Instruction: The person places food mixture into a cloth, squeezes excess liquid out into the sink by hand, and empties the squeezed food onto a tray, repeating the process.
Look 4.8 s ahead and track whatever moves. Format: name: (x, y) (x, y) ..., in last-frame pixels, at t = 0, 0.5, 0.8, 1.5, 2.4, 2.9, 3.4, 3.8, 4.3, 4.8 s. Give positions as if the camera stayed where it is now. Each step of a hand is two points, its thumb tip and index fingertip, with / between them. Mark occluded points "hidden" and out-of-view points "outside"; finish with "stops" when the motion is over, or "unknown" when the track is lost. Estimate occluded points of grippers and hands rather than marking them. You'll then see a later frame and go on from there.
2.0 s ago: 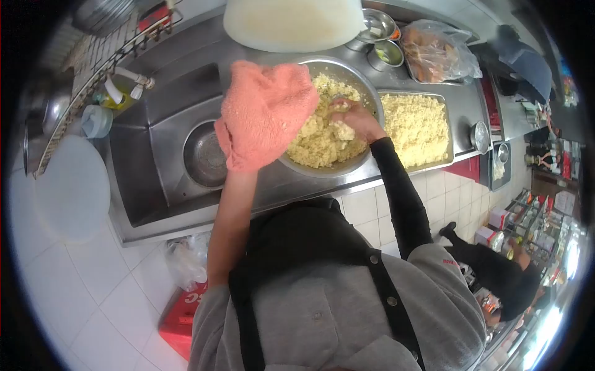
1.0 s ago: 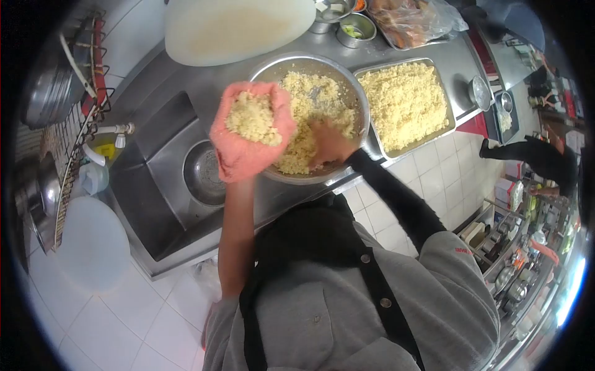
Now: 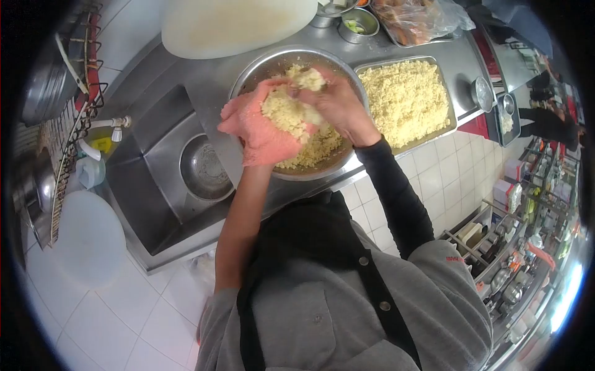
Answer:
pink cloth: (265, 130) (264, 130) (261, 128) (278, 124) (285, 129) (273, 122) (287, 115) (301, 114) (304, 124) (207, 175)
portion of yellow food mixture: (285, 111) (278, 115) (269, 109) (277, 99) (298, 118) hidden hidden hidden hidden hidden
left hand: (290, 94)/(300, 85) (279, 91)/(294, 91) (258, 86)/(275, 84) (254, 77)/(276, 67) (263, 142)/(257, 128) (275, 129)/(275, 114) (297, 116)/(294, 98) (306, 112)/(298, 91) (306, 121)/(287, 92) (198, 151)/(190, 141)
right hand: (294, 95)/(300, 77) (297, 101)/(287, 82) (327, 115)/(320, 108) (304, 147)/(305, 105) (332, 104)/(331, 92) (282, 123)/(272, 104) (299, 145)/(311, 94) (317, 131)/(317, 87) (327, 92)/(312, 77) (238, 213)/(215, 159)

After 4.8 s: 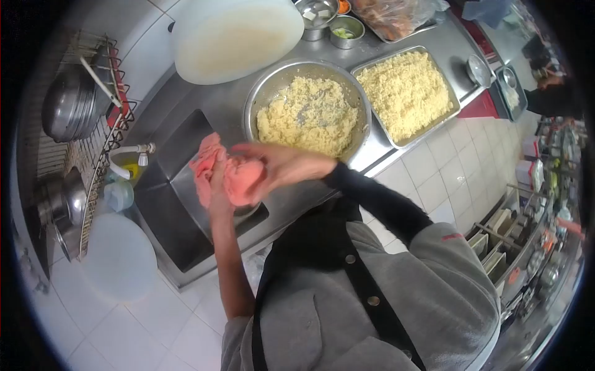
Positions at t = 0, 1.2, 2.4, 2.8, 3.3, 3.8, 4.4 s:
pink cloth: (229, 174) (185, 199) (193, 192) (181, 199) (167, 197) (183, 189) (190, 188)
left hand: (219, 156)/(211, 149) (182, 185)/(180, 186) (195, 181)/(191, 181) (178, 185)/(175, 185) (171, 183)/(170, 187) (187, 177)/(185, 179) (190, 178)/(190, 178)
right hand: (256, 202)/(234, 160) (198, 217)/(194, 202) (201, 211)/(208, 196) (191, 221)/(194, 199) (178, 224)/(184, 217) (194, 215)/(200, 210) (199, 207)/(207, 197)

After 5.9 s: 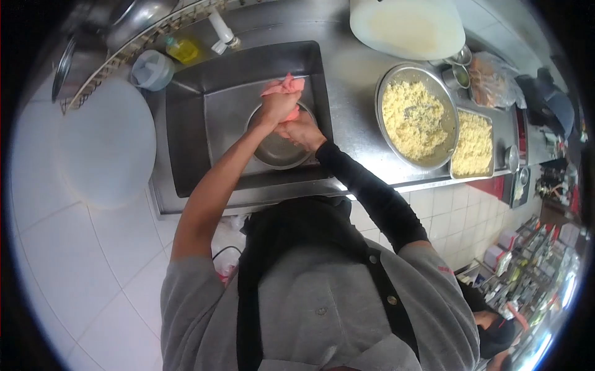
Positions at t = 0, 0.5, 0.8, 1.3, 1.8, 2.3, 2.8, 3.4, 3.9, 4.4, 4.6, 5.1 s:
pink cloth: (286, 96) (289, 99) (287, 98) (288, 97) (290, 103) (288, 97) (283, 97) (282, 101) (277, 105) (239, 101) (247, 99) (276, 93)
left hand: (297, 91)/(291, 78) (297, 84)/(294, 92) (296, 82)/(297, 93) (298, 85)/(297, 84) (286, 84)/(306, 85) (310, 82)/(312, 84) (299, 88)/(294, 91) (292, 87)/(287, 91) (282, 100)/(282, 99) (239, 82)/(239, 81) (252, 79)/(251, 75) (292, 86)/(297, 74)
right hand: (276, 129)/(284, 131) (279, 127)/(281, 130) (277, 126)/(283, 130) (278, 127)/(283, 129) (286, 125)/(281, 119) (275, 134)/(267, 124) (270, 134)/(271, 133) (275, 132)/(280, 132) (271, 132)/(283, 130) (288, 134)/(285, 125) (278, 112)/(270, 111) (260, 127)/(253, 124)

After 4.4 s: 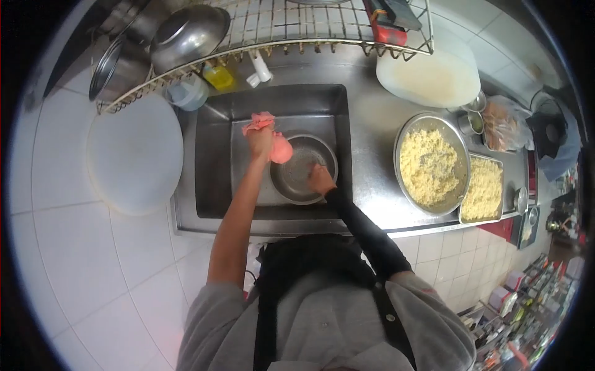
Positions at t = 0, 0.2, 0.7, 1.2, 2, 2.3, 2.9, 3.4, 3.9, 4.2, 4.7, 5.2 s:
pink cloth: (270, 138) (279, 139) (308, 141) (307, 143) (307, 143) (309, 145) (300, 152) (318, 148) (299, 148) (298, 149) (271, 142) (310, 139)
left hand: (271, 120)/(272, 119) (285, 121)/(284, 117) (323, 136)/(328, 125) (317, 136)/(317, 139) (318, 129)/(312, 140) (319, 131)/(314, 140) (310, 137)/(311, 138) (319, 139)/(321, 141) (305, 142)/(304, 139) (301, 140)/(302, 136) (275, 124)/(273, 125) (318, 132)/(315, 133)
right hand: (310, 174)/(309, 165) (306, 155)/(299, 152) (293, 171)/(286, 166) (288, 172)/(292, 170) (292, 166)/(299, 171) (293, 171)/(298, 174) (297, 171)/(307, 168) (304, 181)/(304, 180) (288, 174)/(293, 178) (287, 172)/(296, 175) (309, 163)/(310, 158) (292, 172)/(289, 169)

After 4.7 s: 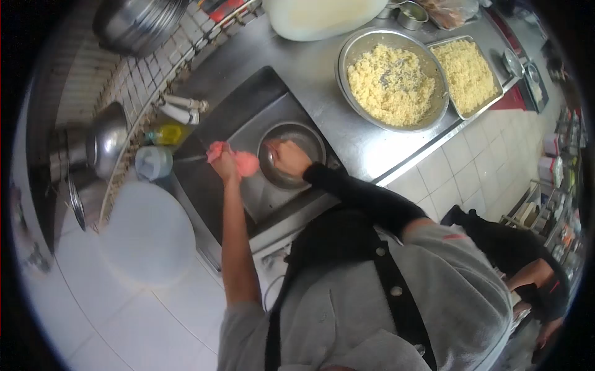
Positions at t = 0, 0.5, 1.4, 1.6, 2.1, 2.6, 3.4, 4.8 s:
pink cloth: (234, 160) (247, 143) (269, 149) (267, 150) (262, 153) (294, 114) (499, 42) (491, 48)
left hand: (227, 143)/(227, 145) (249, 133)/(249, 134) (273, 141)/(273, 140) (271, 140)/(269, 141) (262, 146)/(262, 141) (283, 103)/(277, 94) (499, 29)/(499, 28) (492, 43)/(487, 38)
right hand: (273, 157)/(273, 151) (250, 181)/(249, 179) (271, 178)/(278, 176) (272, 179)/(278, 177) (273, 179)/(276, 171) (319, 123)/(309, 113) (513, 46)/(498, 36) (494, 48)/(496, 48)

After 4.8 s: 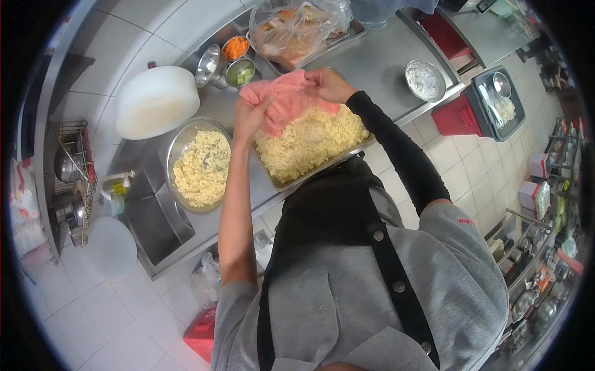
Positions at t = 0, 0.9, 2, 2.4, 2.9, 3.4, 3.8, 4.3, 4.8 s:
pink cloth: (284, 100) (239, 88) (271, 75) (241, 80) (263, 127) hidden hidden hidden hidden
left hand: (275, 96)/(272, 90) (214, 82)/(221, 76) (262, 44)/(266, 54) (188, 95)/(196, 62) unknown
right hand: (305, 91)/(314, 88) (260, 64)/(242, 50) (299, 72)/(285, 44) (219, 77)/(224, 70) (228, 160)/(221, 138) (181, 143)/(173, 125) (287, 151)/(277, 118) (318, 145)/(296, 108) (309, 113)/(296, 108)

